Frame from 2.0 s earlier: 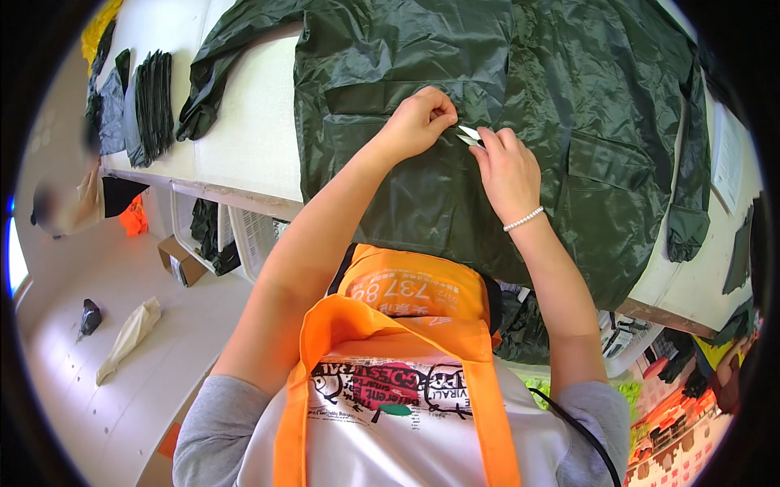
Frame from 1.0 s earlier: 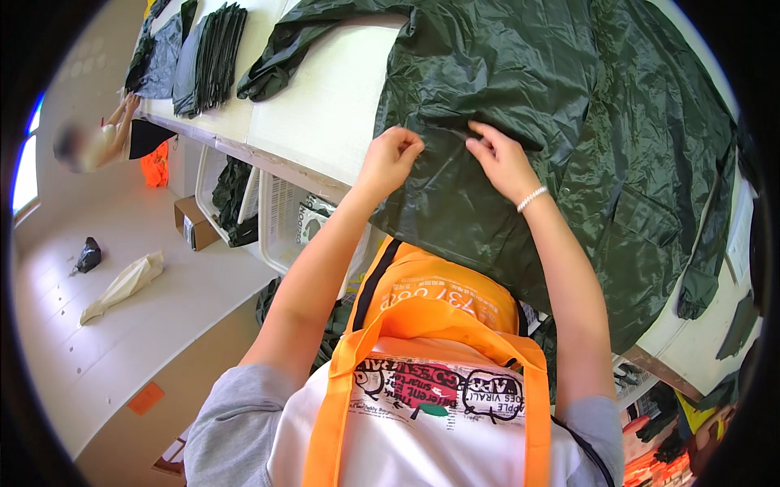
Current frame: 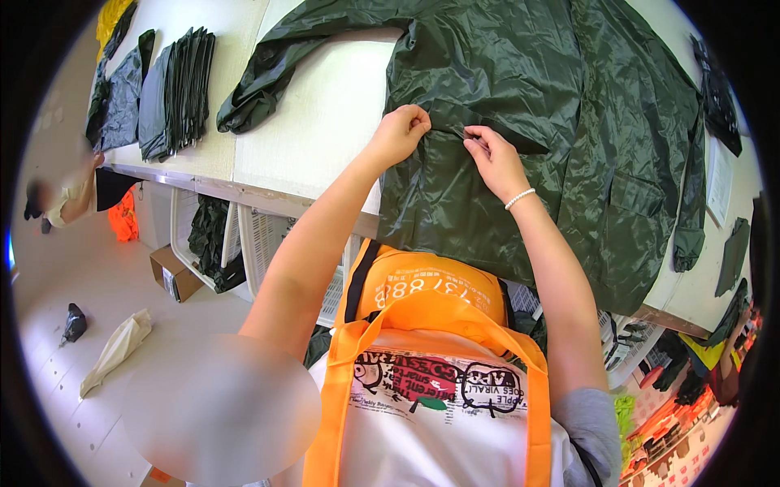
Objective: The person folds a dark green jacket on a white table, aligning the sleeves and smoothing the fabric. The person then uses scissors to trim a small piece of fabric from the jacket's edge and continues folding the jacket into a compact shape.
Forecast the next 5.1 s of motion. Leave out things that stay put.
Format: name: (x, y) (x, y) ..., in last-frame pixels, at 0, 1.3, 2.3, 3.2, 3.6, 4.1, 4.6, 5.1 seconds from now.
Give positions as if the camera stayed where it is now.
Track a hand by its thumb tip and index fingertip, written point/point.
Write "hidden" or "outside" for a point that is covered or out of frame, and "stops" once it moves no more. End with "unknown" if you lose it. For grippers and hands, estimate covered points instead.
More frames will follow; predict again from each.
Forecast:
dark green jacket: (555, 107) (553, 96) (553, 100) (553, 92) (562, 104) (550, 104) (506, 122) (529, 144)
small thread scissors: (470, 136) (447, 144) (463, 117) (463, 145) (480, 121) (470, 194) (457, 160) (472, 213)
left hand: (427, 130)/(425, 126) (436, 123)/(423, 118) (431, 146)/(431, 135) (425, 130)/(409, 138) (433, 142)/(424, 139) (261, 124)/(237, 130) (353, 187)/(314, 178) (395, 280)/(384, 189)
right hand: (467, 140)/(470, 131) (449, 149)/(449, 142) (465, 125)/(463, 120) (451, 157)/(465, 132) (468, 127)/(479, 132) (455, 201)/(467, 199) (454, 163)/(444, 146) (441, 221)/(440, 210)

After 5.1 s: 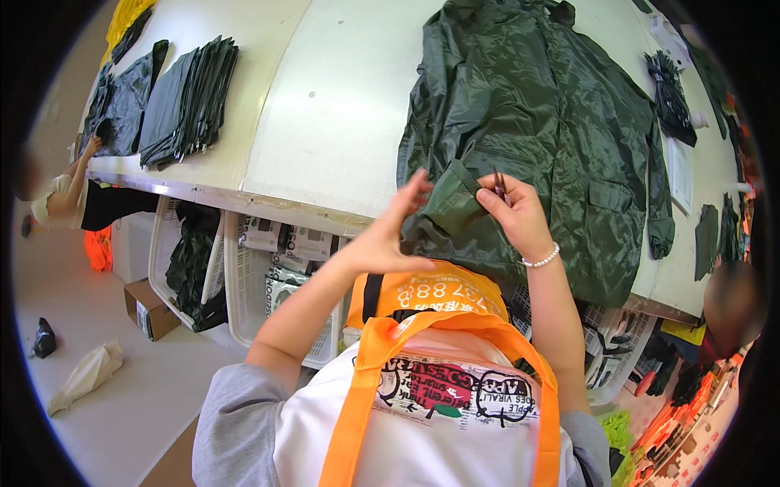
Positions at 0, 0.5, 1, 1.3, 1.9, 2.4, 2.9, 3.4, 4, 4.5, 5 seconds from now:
dark green jacket: (539, 128) (550, 129) (554, 127) (556, 130) (559, 125) (565, 129) (559, 128) (559, 126) (557, 130) (556, 134) (556, 143)
small thread scissors: (500, 187) (524, 200) (560, 118) (483, 201) (574, 184) (524, 191) (533, 182) (547, 181) (515, 201) (566, 257) (606, 214)
left hand: (435, 257)/(425, 172) (455, 223)/(453, 194) (506, 180)/(483, 157) (401, 88)/(394, 87) (453, 154)/(461, 136) (465, 173)/(462, 168) (461, 181)/(459, 178) (461, 190)/(462, 184) (457, 188)/(460, 183) (269, 150)/(263, 128) (552, 256)/(558, 217)
right hand: (475, 196)/(472, 190) (493, 199)/(491, 186) (525, 123)/(535, 119) (438, 207)/(461, 189) (558, 178)/(570, 180) (512, 194)/(519, 180) (510, 189)/(519, 170) (518, 168)/(524, 167) (499, 203)/(508, 193) (556, 253)/(563, 242) (609, 217)/(611, 200)

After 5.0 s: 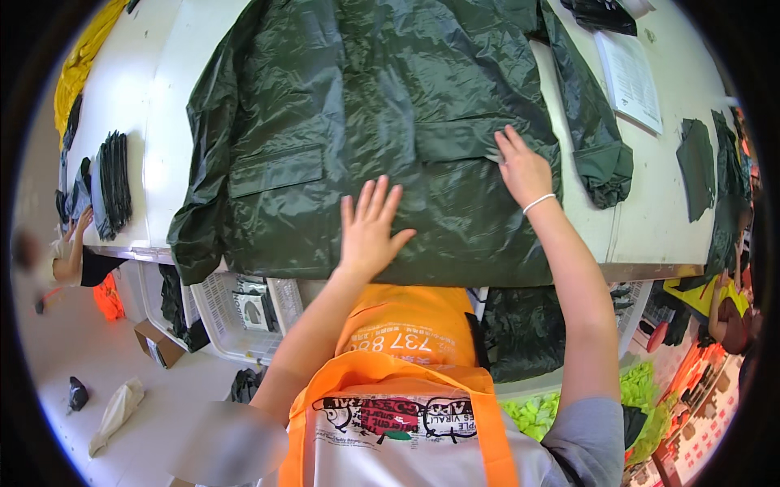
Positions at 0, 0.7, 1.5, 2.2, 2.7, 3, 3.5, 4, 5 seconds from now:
dark green jacket: (372, 97) (362, 89) (387, 77) (385, 76) (359, 90) (359, 95) (356, 87) (356, 88) (349, 93)
small thread scissors: (498, 157) (504, 107) (511, 157) (492, 152) (492, 115) (496, 115) (484, 114) (410, 150) (401, 139)
left hand: (406, 234)/(392, 187) (441, 178)/(443, 158) (487, 143)/(483, 139) (409, 126)/(410, 129) (316, 339)/(310, 330) (372, 245)/(361, 243) (403, 142)/(401, 136) (398, 138)/(396, 137) (386, 138)/(383, 134)
right hand: (505, 160)/(501, 137) (490, 111)/(497, 121) (508, 164)/(518, 157) (484, 157)/(496, 140) (478, 115)/(491, 119) (480, 115)/(492, 117) (468, 120)/(487, 103) (410, 158)/(419, 149) (403, 148)/(413, 139)

